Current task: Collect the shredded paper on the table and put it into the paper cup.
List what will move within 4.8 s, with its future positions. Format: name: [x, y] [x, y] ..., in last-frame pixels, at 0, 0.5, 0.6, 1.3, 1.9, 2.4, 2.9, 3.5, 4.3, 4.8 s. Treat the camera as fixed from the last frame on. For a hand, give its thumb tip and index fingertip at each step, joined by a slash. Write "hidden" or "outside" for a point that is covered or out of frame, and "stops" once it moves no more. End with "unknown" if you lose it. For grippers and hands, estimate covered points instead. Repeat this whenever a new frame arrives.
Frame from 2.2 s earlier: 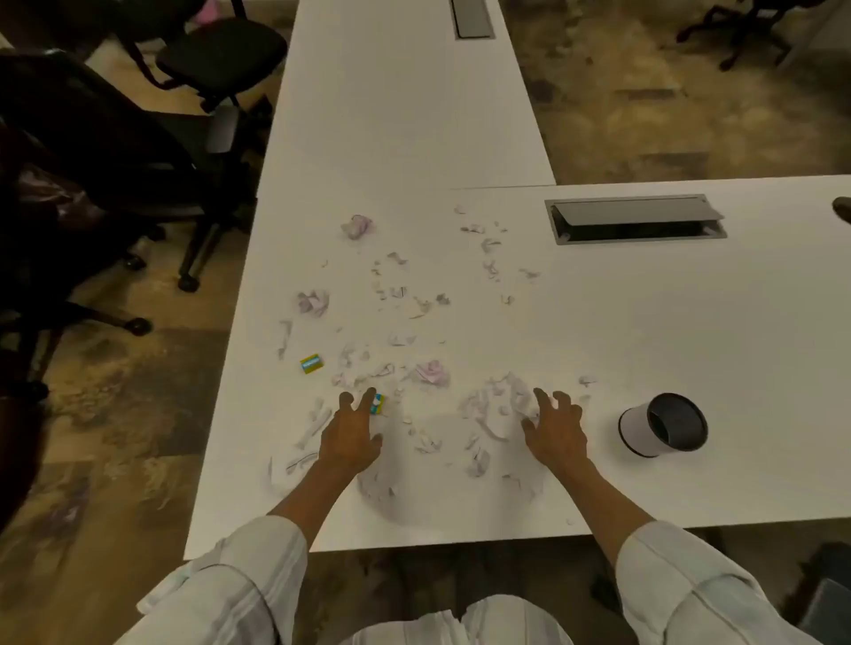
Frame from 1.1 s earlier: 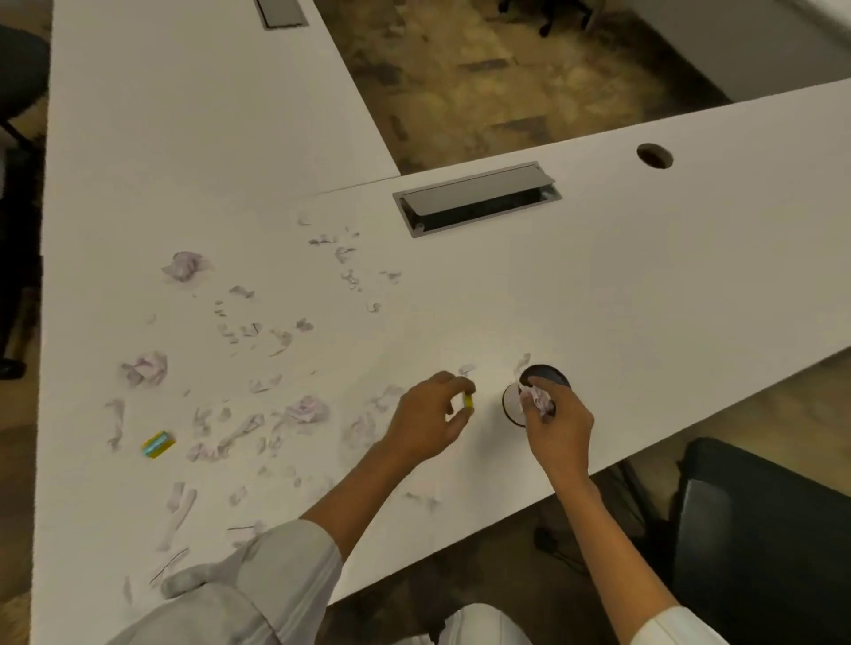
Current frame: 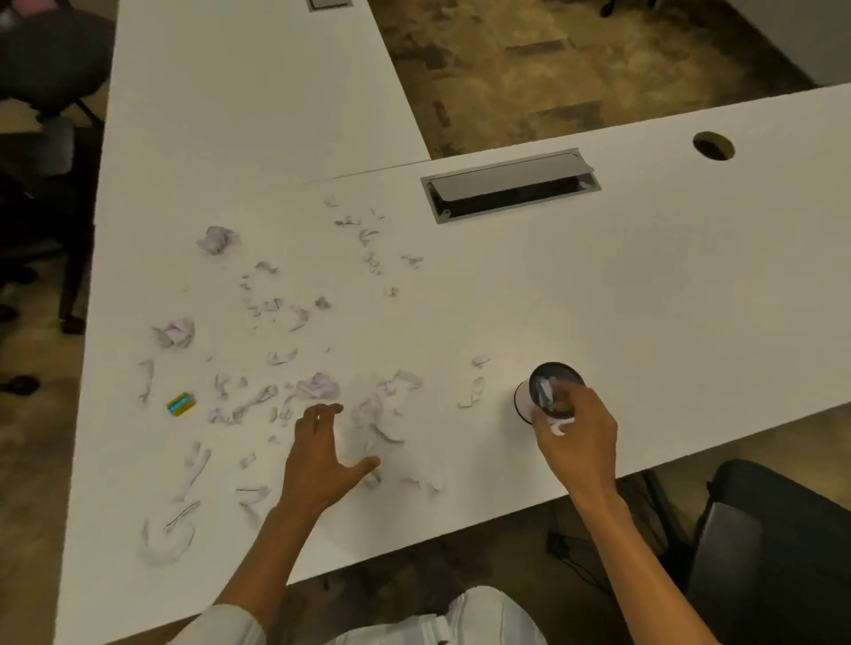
bunch of white paper strips: [170, 529] [170, 529] [175, 523] [158, 531] [276, 489] [347, 431] [550, 394] [548, 390] hidden hidden
bunch of shredded paper: [380, 410] [380, 410] [381, 426] [371, 419] [341, 455] [385, 403] [579, 380] [561, 389] stops
left hand: [380, 459]/[340, 407] [266, 540]/[188, 507] [264, 530]/[194, 504] [239, 517]/[159, 498] [273, 509]/[264, 484] [336, 434]/[338, 428] [545, 384]/[550, 379] [549, 405]/[554, 347] [294, 425]/[240, 382] [191, 386]/[135, 331]
right hand: [533, 409]/[552, 384] [395, 503]/[417, 448] [383, 496]/[397, 445] [353, 436]/[382, 366] [357, 468]/[334, 454] [379, 414]/[372, 405] [570, 377]/[566, 374] [561, 392]/[574, 368] [397, 383]/[403, 353] [291, 327]/[307, 294]

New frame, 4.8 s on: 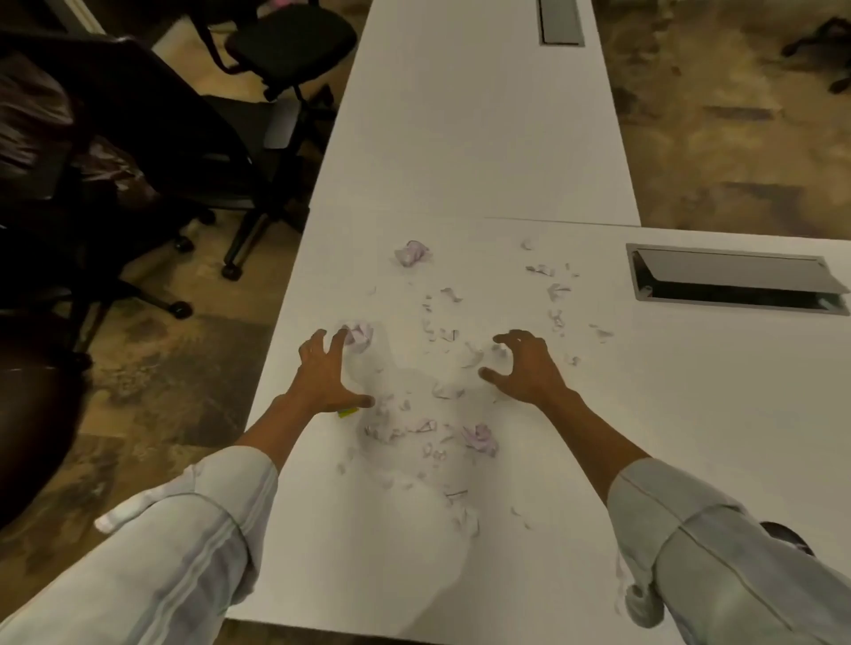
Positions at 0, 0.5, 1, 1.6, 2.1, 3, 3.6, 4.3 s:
crumpled paper ball: [356, 334] [369, 337] [411, 405] [572, 441] [783, 550] [773, 559] hidden hidden
crumpled pinkish paper ball: [480, 438] [475, 440] [471, 442] [634, 479] [825, 578] [810, 583] [747, 533] hidden
left hand: [376, 401]/[340, 328] [403, 401]/[383, 334] [398, 430]/[417, 406] [581, 444]/[595, 434] [791, 555]/[791, 523] [774, 559]/[770, 541] [724, 511]/[709, 485] [787, 568]/[769, 558]
right hand: [480, 373]/[497, 340] [436, 449]/[439, 388] [479, 458]/[465, 444] [615, 476]/[624, 463] [799, 576]/[825, 549] [808, 595]/[838, 589] [787, 577]/[767, 559] outside

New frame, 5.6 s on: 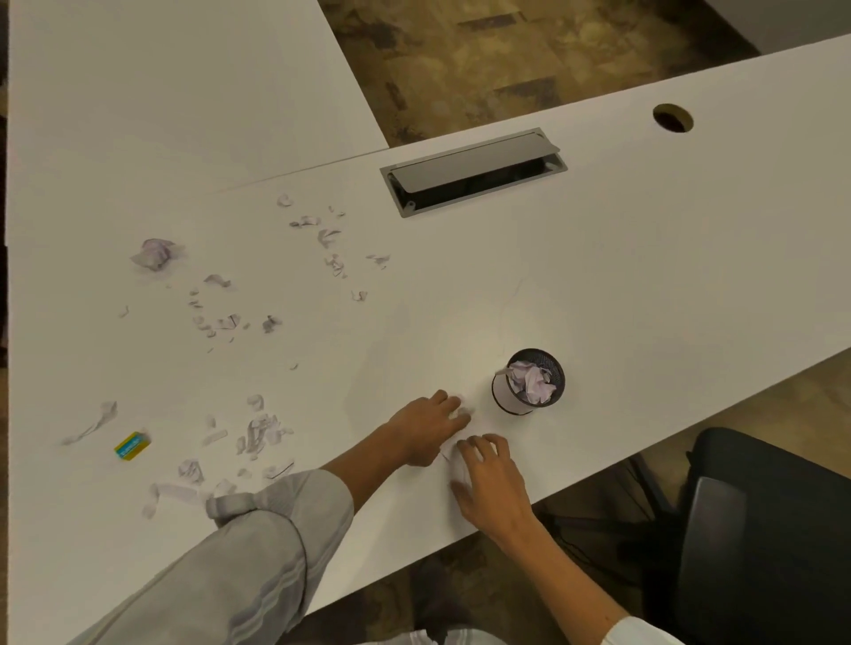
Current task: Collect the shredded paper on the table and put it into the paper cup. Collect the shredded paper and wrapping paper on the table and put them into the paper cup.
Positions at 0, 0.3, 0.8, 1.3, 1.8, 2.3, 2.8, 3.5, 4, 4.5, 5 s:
white paper strips: [453, 455] [463, 453] [544, 387] [531, 378] stops
folded white paper strip: [175, 493] [175, 493] [175, 493] [175, 493] [175, 493] [175, 493] [175, 493] [175, 493] [173, 493] [228, 479] [329, 432]
left hand: [435, 446]/[465, 410] [441, 445]/[446, 439] [532, 371]/[535, 367] [517, 342]/[534, 338] [375, 393]/[372, 374] [350, 494]/[353, 449] [357, 469]/[361, 457] [239, 501]/[238, 495] [190, 514]/[187, 512] [226, 529]/[235, 464] [228, 500]/[239, 486]
right hand: [450, 492]/[460, 454] [463, 474]/[454, 456] [530, 396]/[533, 382] [569, 369]/[565, 362] [460, 418]/[457, 399] [532, 362]/[534, 356] [478, 480]/[482, 470] [349, 485]/[342, 468] [289, 484]/[277, 480] [325, 518]/[293, 503] [293, 476]/[283, 473]

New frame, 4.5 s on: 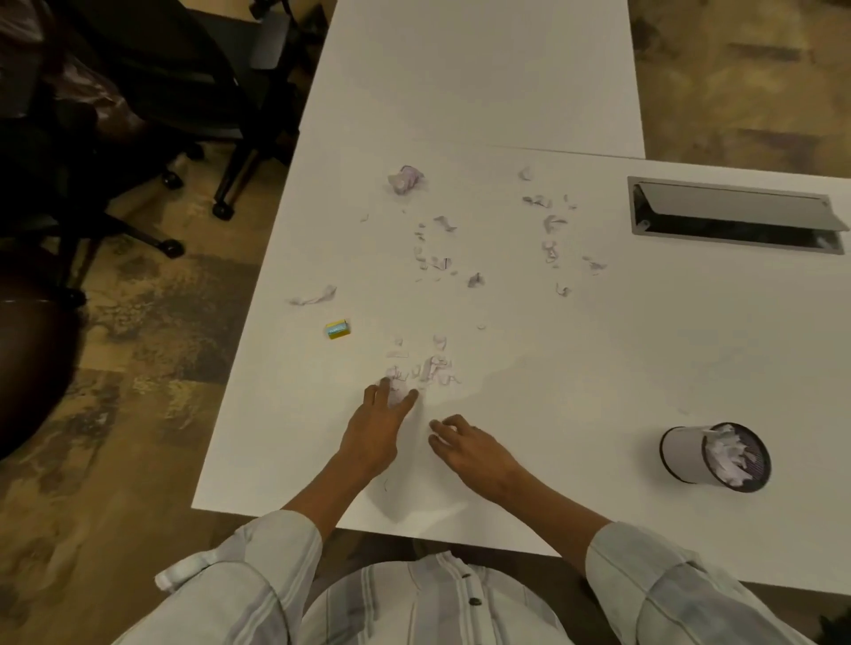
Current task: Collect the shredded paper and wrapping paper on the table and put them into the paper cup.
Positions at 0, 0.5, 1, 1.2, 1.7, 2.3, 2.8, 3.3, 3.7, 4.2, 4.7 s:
yellow and blue wrapper: [338, 328] [338, 328] [338, 328] [338, 328] [338, 328] [338, 328] [338, 328] [338, 328] [342, 329] [380, 324] [426, 318]
folded white paper strip: [396, 394] [505, 402] [653, 413] [742, 440] [754, 462] hidden hidden hidden hidden hidden hidden
twisted paper strip: [314, 298] [314, 298] [314, 298] [314, 298] [314, 298] [314, 298] [314, 298] [314, 293] [337, 299] [350, 340] [433, 311]
bunch of small paper shreds: [433, 368] [433, 368] [433, 368] [433, 368] [433, 368] [433, 368] [433, 368] [419, 361] [435, 365] [457, 371] [482, 378]
left hand: [384, 433]/[409, 385] [397, 411]/[404, 404] [660, 420]/[660, 419] [752, 439]/[740, 435] [753, 423]/[754, 420] [579, 353]/[585, 348] [400, 342]/[390, 313] [326, 358]/[318, 284] [349, 339]/[335, 302] [340, 341]/[340, 343] [437, 327]/[422, 316]
right hand: [461, 470]/[440, 442] [457, 421]/[447, 414] [746, 454]/[746, 444] [771, 460]/[768, 448] [815, 482]/[807, 453] [753, 434]/[751, 409] [483, 386]/[486, 349] [429, 377]/[428, 344] [386, 361]/[394, 330] [435, 421]/[420, 405] [484, 376]/[482, 372]

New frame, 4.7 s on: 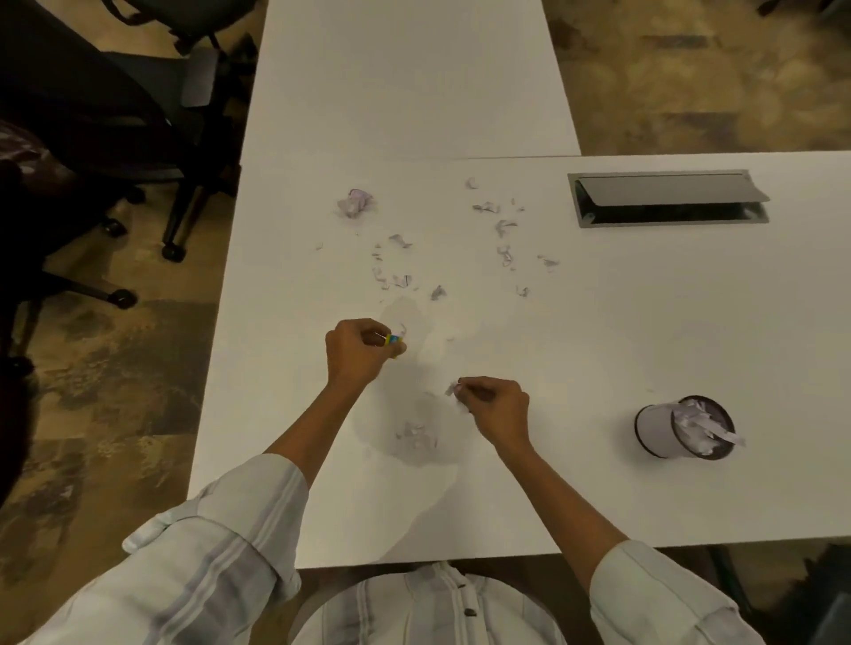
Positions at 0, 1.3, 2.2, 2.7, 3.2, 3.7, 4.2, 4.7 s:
yellow and blue wrapper: [394, 339] [715, 406] [700, 417] stops
twisted paper strip: [400, 331] [726, 399] [679, 410] [679, 410] hidden hidden hidden hidden
bunch of small paper shreds: [457, 391] [748, 429] hidden hidden hidden hidden hidden hidden
pinch of tiny paper bits: [416, 436] [416, 436] [416, 436] [416, 436] [413, 437] [441, 435] [471, 434] [503, 432]
left hand: [407, 347]/[390, 338] [732, 427]/[713, 397] [612, 351]/[600, 338] [388, 435]/[382, 399] [394, 528]/[374, 450] [368, 566]/[379, 512] [362, 545]/[372, 524] [435, 428]/[444, 418]
right hand: [459, 388]/[457, 385] [767, 436]/[751, 418] [728, 413]/[727, 405] [468, 453]/[469, 413] [432, 434]/[412, 401] [419, 474]/[398, 443] [478, 489]/[459, 475] [492, 430]/[486, 424]

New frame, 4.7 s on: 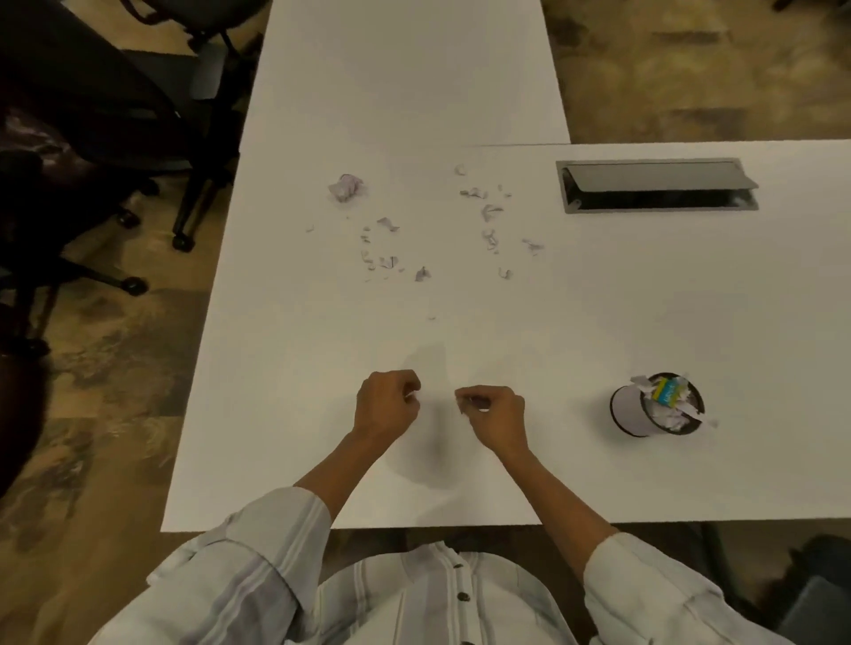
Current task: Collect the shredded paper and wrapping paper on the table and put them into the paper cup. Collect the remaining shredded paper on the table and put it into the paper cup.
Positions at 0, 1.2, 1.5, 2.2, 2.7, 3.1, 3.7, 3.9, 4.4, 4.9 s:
pinch of tiny paper bits: [476, 404] [712, 402] hidden hidden hidden hidden hidden hidden hidden hidden
small crumpled paper scrap: [422, 274] [422, 274] [422, 274] [422, 274] [422, 274] [422, 274] hidden hidden hidden [468, 308]
small curled paper shreds: [388, 263] [388, 263] [388, 263] [388, 263] [388, 263] [388, 263] [388, 263] [391, 257] [391, 268] [390, 281]
left hand: [409, 397]/[418, 388] [678, 375]/[694, 379] [658, 350]/[672, 346] [388, 419]/[389, 376] [351, 473]/[367, 449] [360, 413]/[359, 411] [380, 278]/[379, 279] [385, 281]/[389, 271] [390, 275]/[391, 270] [386, 287]/[394, 283]
right hand: [465, 401]/[459, 396] [725, 408]/[717, 392] [718, 385]/[722, 379] [459, 382]/[449, 372] [418, 384]/[411, 388] [425, 333]/[416, 325] [426, 275]/[417, 274] [424, 277]/[423, 273] [426, 277]/[418, 275] [462, 310]/[463, 303]

